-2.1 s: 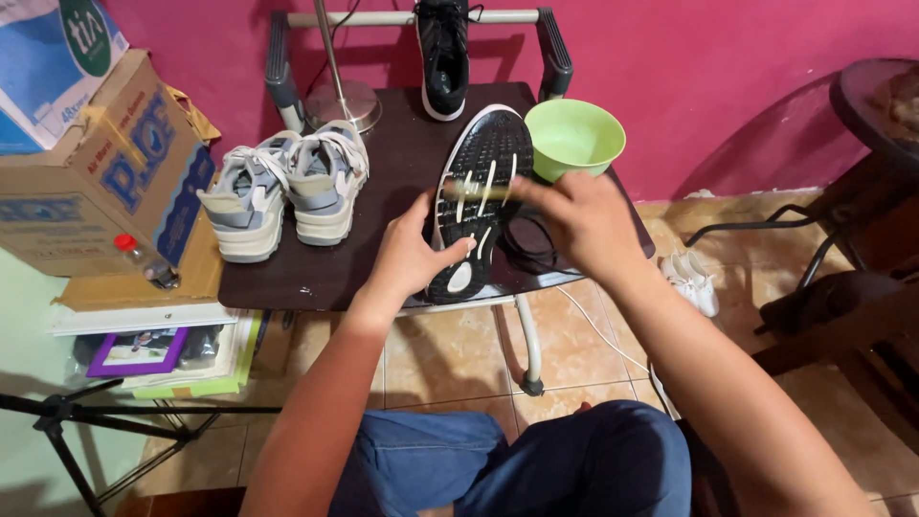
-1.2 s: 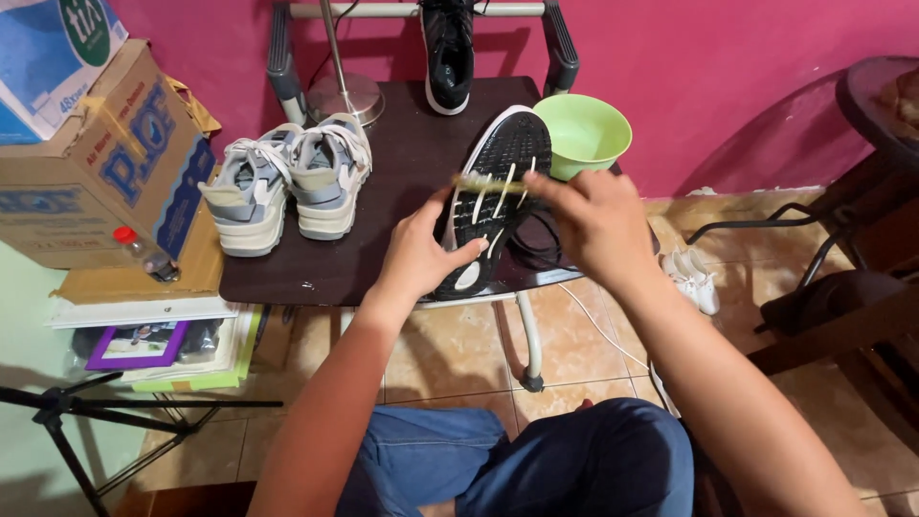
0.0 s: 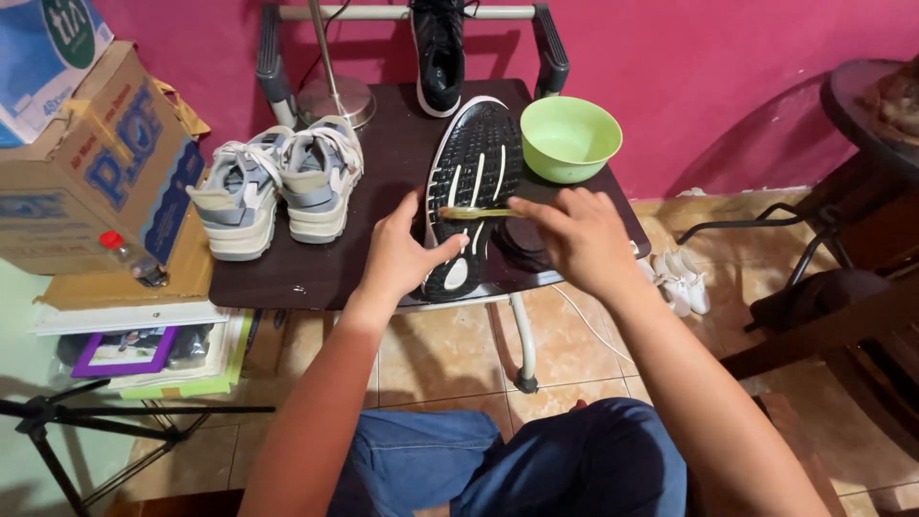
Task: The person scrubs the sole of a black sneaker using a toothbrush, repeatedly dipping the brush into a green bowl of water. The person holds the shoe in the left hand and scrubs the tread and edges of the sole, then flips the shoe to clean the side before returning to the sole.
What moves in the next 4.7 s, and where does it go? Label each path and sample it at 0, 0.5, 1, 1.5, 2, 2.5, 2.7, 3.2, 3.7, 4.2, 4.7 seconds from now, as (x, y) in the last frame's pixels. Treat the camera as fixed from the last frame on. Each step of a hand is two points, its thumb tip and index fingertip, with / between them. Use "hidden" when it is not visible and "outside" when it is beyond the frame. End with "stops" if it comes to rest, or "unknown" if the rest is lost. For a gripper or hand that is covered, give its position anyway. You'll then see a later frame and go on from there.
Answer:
black sneaker with white midsole: (470, 192) (468, 189) (463, 188) (450, 188) (439, 187) (462, 202) (447, 205) (443, 192) (462, 191) (438, 144) (389, 141)
yellow toothbrush: (492, 213) (480, 217) (495, 165) (500, 173) (507, 203) (502, 251) (493, 257) (488, 247) (507, 262) (521, 275) (575, 239)
left hand: (465, 240)/(430, 183) (469, 236)/(431, 180) (466, 236)/(430, 183) (452, 241)/(416, 188) (445, 242)/(405, 187) (460, 255)/(406, 199) (442, 261)/(383, 236) (473, 273)/(403, 236) (455, 273)/(395, 218) (450, 231)/(383, 193) (425, 219)/(366, 198)
right hand: (536, 216)/(512, 207) (527, 220)/(501, 209) (534, 196)/(507, 171) (543, 199)/(514, 178) (535, 238)/(509, 215) (471, 271)/(480, 244) (465, 274)/(473, 248) (462, 272)/(465, 243) (476, 279)/(480, 248) (485, 300)/(490, 276) (540, 263)/(542, 239)

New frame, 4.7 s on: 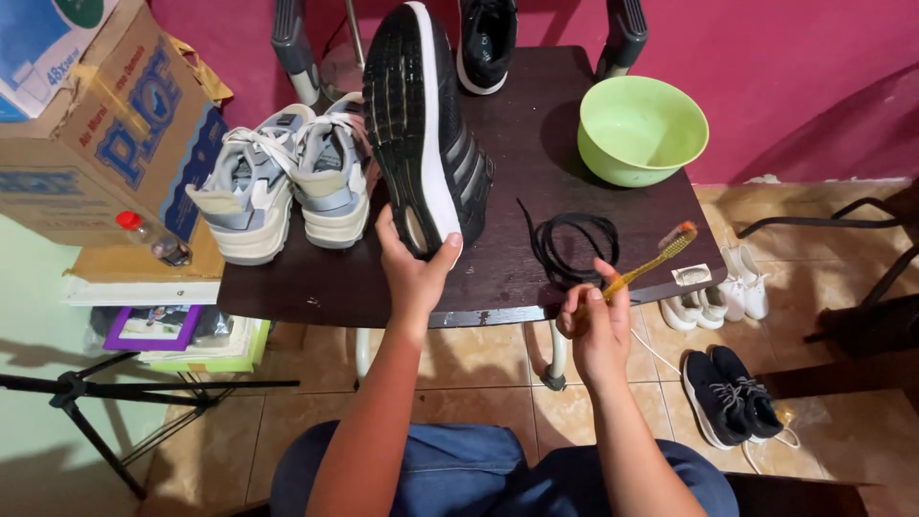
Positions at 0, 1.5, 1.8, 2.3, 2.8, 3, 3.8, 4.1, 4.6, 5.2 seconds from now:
black sneaker with white midsole: (427, 136) (430, 156) (432, 155) (430, 156) (432, 155) (431, 157) (459, 148) (449, 140) (499, 164) (480, 158)
yellow toothbrush: (642, 267) (490, 307) (488, 301) (473, 315) (473, 308) (479, 307) (588, 265) (655, 151) (649, 139) (673, 181)
left hand: (464, 234)/(396, 202) (373, 206)/(431, 219) (376, 206)/(435, 222) (377, 207)/(436, 224) (379, 207)/(439, 225) (379, 206)/(438, 225) (468, 249)/(418, 199) (480, 251)/(406, 197) (490, 265)/(423, 208) (489, 257)/(416, 212)
right hand: (595, 292)/(601, 262) (478, 351)/(470, 324) (478, 343)/(472, 317) (468, 354)/(458, 329) (468, 355)/(459, 330) (472, 353)/(463, 330) (573, 308)/(570, 278) (664, 199)/(672, 188) (672, 140)/(672, 134) (700, 204)/(701, 189)

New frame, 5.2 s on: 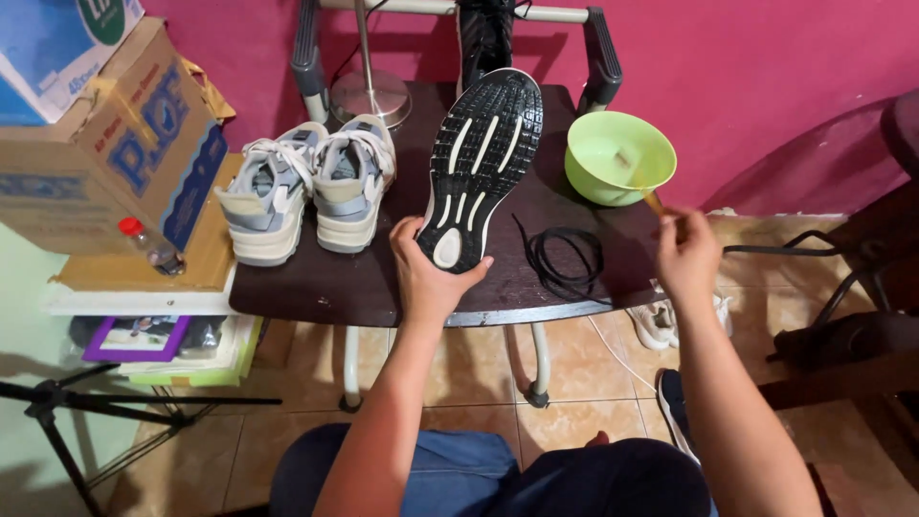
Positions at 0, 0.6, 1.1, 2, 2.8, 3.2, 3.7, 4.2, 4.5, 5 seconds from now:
black sneaker with white midsole: (480, 168) (498, 174) stops
yellow toothbrush: (646, 194) (586, 220) (536, 253) (528, 245) (546, 219) (553, 213) (556, 225) (551, 232) (519, 241) (529, 221)
right hand: (670, 214)/(670, 201) (605, 268)/(605, 240) (565, 269)/(562, 255) (564, 263)/(558, 249) (565, 256)/(558, 238) (575, 247)/(566, 228) (577, 269)/(567, 248) (573, 265)/(563, 249) (560, 264)/(550, 246) (558, 254)/(549, 238)

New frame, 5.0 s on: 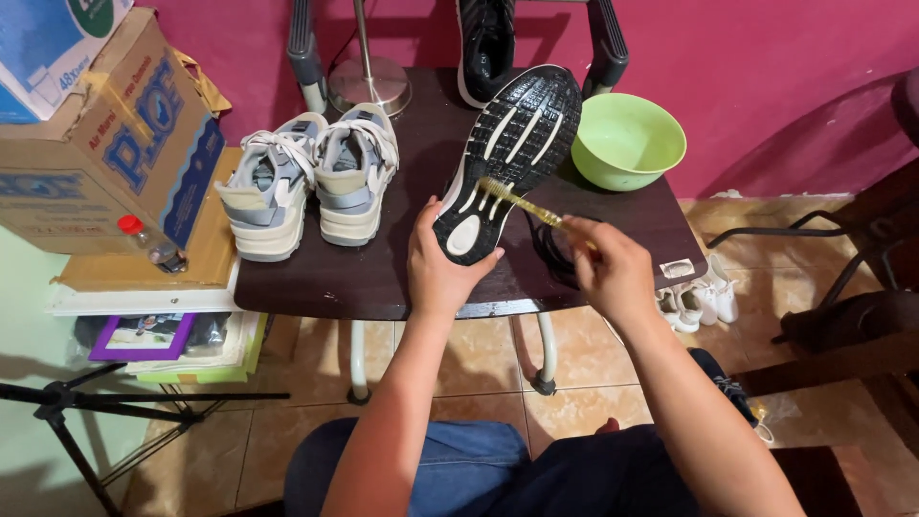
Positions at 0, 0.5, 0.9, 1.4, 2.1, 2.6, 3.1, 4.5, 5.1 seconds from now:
yellow toothbrush: (538, 211) (551, 198) (552, 186) (532, 201) (531, 179) (530, 197) (509, 220) (551, 235) (551, 223)
right hand: (568, 245)/(559, 228) (581, 235)/(569, 217) (584, 224)/(571, 202) (577, 218)/(561, 202) (566, 211)/(553, 195) (563, 236)/(557, 233) (551, 235)/(540, 222) (592, 259)/(581, 244) (583, 249)/(575, 245)

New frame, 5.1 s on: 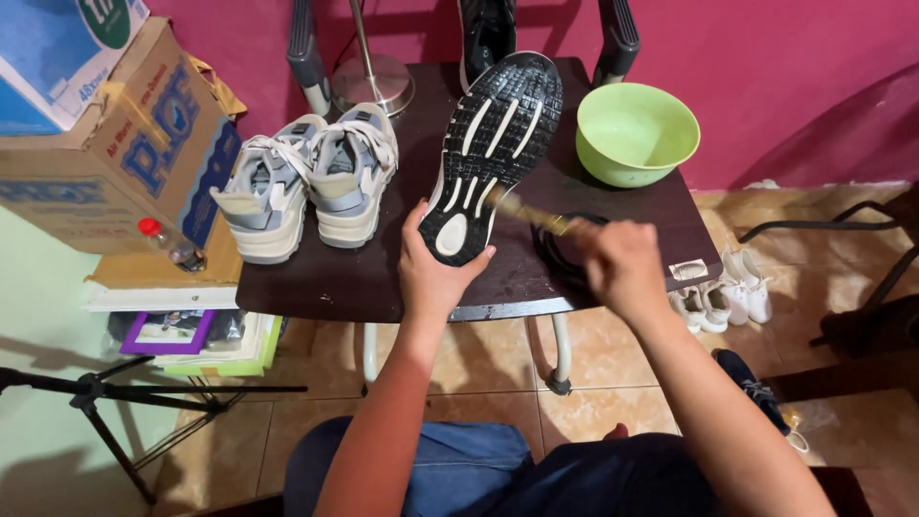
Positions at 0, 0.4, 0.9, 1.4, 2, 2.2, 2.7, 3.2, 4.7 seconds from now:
yellow toothbrush: (547, 221) (555, 211) (546, 213) (554, 206) (533, 203) (520, 214) (511, 213) (522, 236) (528, 254)
right hand: (581, 248)/(573, 244) (588, 232)/(579, 217) (585, 235)/(575, 218) (589, 233)/(579, 209) (556, 243)/(547, 226) (554, 244)/(539, 228) (548, 243)/(535, 223) (561, 261)/(547, 240) (574, 273)/(558, 259)

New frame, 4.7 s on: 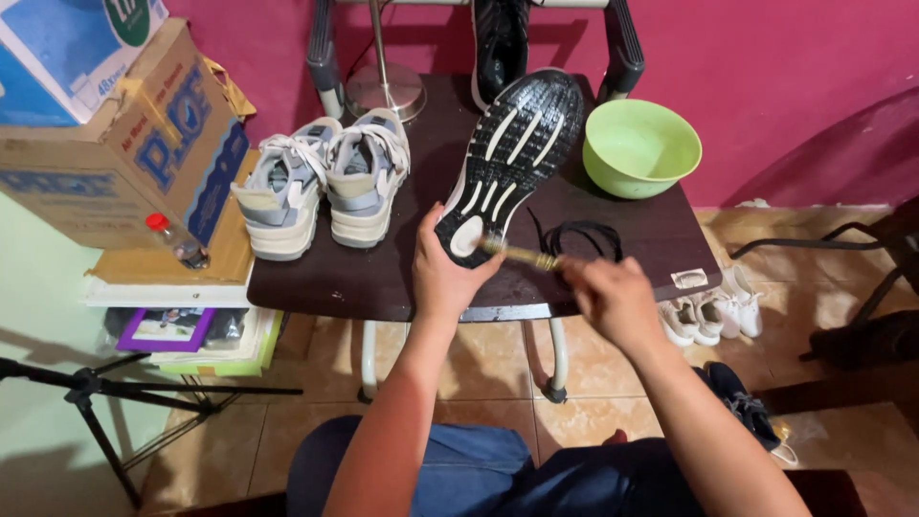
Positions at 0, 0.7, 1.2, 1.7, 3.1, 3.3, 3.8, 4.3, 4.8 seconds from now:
black sneaker with white midsole: (511, 162) (512, 159) (517, 162) (528, 174) (493, 204) (504, 216) (518, 228) (525, 235) (524, 240)
yellow toothbrush: (536, 258) (509, 241) (516, 233) (584, 253) (603, 260) (557, 278) (546, 296) (558, 285) (517, 311)
left hand: (499, 257)/(438, 205) (500, 258)/(437, 206) (502, 257)/(438, 206) (504, 266)/(447, 212) (479, 279)/(409, 234) (492, 289)/(423, 238) (499, 303)/(435, 242) (500, 306)/(442, 231) (499, 309)/(437, 229)
right hand: (579, 278)/(565, 263) (542, 268)/(529, 250) (539, 257)/(529, 240) (602, 284)/(602, 264) (615, 289)/(619, 269) (579, 303)/(576, 283) (569, 326)/(556, 306) (582, 327)/(568, 304) (556, 342)/(540, 320)

